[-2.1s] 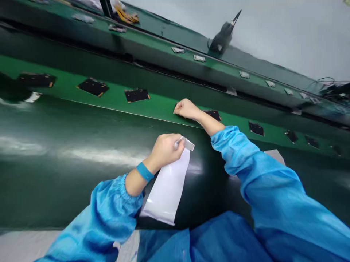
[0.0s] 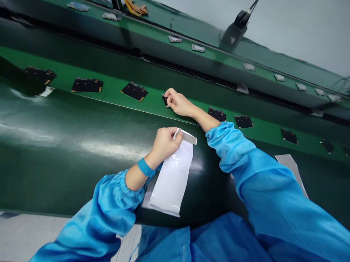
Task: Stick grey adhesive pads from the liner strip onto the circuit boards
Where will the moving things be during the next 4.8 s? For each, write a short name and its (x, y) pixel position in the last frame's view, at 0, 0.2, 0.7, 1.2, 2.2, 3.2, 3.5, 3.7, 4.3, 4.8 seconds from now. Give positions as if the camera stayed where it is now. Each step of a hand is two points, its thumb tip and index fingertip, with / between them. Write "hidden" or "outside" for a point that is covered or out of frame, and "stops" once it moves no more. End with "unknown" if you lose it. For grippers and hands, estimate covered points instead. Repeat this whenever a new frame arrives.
white liner strip with grey adhesive pads: (173, 175) (173, 175) (173, 175) (173, 176) (172, 181) (172, 182) (172, 180) (172, 180) (175, 170) (175, 163)
left hand: (183, 133)/(176, 142) (183, 134)/(175, 142) (184, 134)/(175, 143) (185, 136)/(176, 144) (187, 140)/(180, 147) (188, 139)/(180, 147) (188, 140)/(180, 147) (188, 140)/(180, 147) (184, 131)/(178, 140) (178, 126)/(174, 134)
right hand: (169, 103)/(164, 99) (172, 105)/(166, 100) (179, 106)/(172, 101) (181, 106)/(185, 91) (156, 100)/(156, 98) (171, 107)/(173, 105) (178, 107)/(178, 107) (179, 108)/(180, 105) (182, 128)/(182, 129) (186, 128)/(187, 125)

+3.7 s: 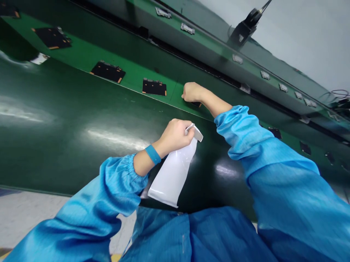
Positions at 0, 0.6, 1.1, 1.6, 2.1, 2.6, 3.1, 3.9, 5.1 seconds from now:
white liner strip with grey adhesive pads: (174, 167) (178, 157) (179, 151) (176, 152) (174, 153) (173, 156) (173, 156) stops
left hand: (193, 130)/(185, 136) (190, 120)/(183, 129) (184, 115)/(180, 123) (189, 116)/(184, 113) (187, 118)/(184, 116) (188, 122)/(186, 120) (188, 123)/(186, 121) (189, 122)/(187, 121) (189, 125)/(189, 123)
right hand: (183, 100)/(185, 96) (188, 117)/(188, 118) (192, 118)/(194, 115) (191, 119)/(192, 107) (193, 119)/(194, 109) (188, 106)/(186, 96) (193, 110)/(190, 100) (200, 113)/(207, 98) (182, 102)/(180, 103)

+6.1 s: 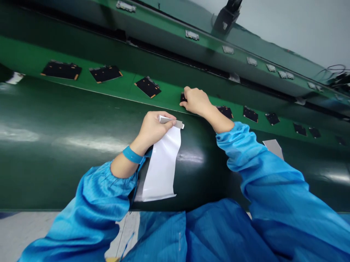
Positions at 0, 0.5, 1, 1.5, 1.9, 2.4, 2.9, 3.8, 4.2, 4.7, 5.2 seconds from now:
right hand: (182, 105)/(183, 102) (182, 122)/(182, 124) (181, 122)/(179, 118) (164, 92)/(168, 83) (166, 90)/(169, 83) (174, 93)/(175, 85) (178, 92)/(183, 79) (169, 100)/(167, 100) (172, 102)/(174, 96) (177, 118)/(175, 116) (179, 115)/(180, 117)

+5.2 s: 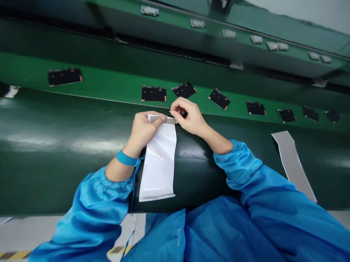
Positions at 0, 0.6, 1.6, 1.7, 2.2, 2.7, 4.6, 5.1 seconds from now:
white liner strip with grey adhesive pads: (159, 158) (159, 160) (158, 162) (158, 162) (159, 161) (158, 174) (170, 169) (171, 161)
left hand: (167, 118)/(165, 119) (168, 119)/(166, 120) (169, 121)/(170, 121) (169, 121)/(170, 121) (169, 121)/(169, 122) (177, 131)/(179, 132) (183, 142)/(184, 142) (168, 119)/(168, 121)
right hand: (173, 113)/(173, 115) (164, 101)/(160, 90) (167, 102)/(168, 92) (169, 103)/(169, 93) (177, 100)/(183, 84) (140, 81)/(149, 81) (145, 103)/(147, 99) (170, 122)/(174, 121)

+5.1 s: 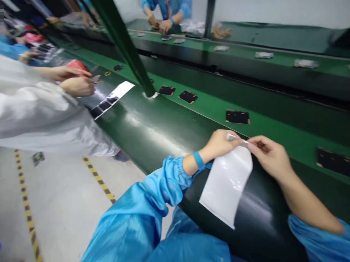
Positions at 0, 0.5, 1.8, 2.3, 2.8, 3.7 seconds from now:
white liner strip with grey adhesive pads: (229, 179) (223, 172) (218, 181) (218, 188) stops
left hand: (241, 139)/(239, 142) (240, 140)/(232, 143) (245, 148)/(235, 153) (249, 155)/(242, 159) (252, 156)/(247, 160) (250, 156)/(245, 161)
right hand: (245, 143)/(246, 144) (245, 140)/(243, 141) (239, 120)/(245, 109) unknown

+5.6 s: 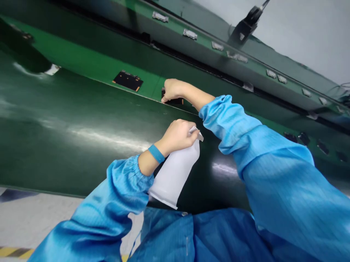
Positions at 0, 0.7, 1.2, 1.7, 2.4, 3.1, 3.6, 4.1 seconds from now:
white liner strip with grey adhesive pads: (177, 170) (183, 155) (181, 152) (180, 155) (181, 158) (178, 163) stops
left hand: (197, 132)/(190, 138) (191, 118)/(182, 126) (190, 118)/(183, 127) (188, 119)/(181, 128) (190, 120)/(185, 129) (194, 125)/(185, 133) stops
right hand: (163, 103)/(165, 95) (186, 112)/(186, 114) (194, 119)/(193, 120) (195, 117)/(197, 119) (193, 121)/(189, 116) (165, 99)/(163, 89) (172, 101)/(172, 92) (176, 104)/(176, 93)

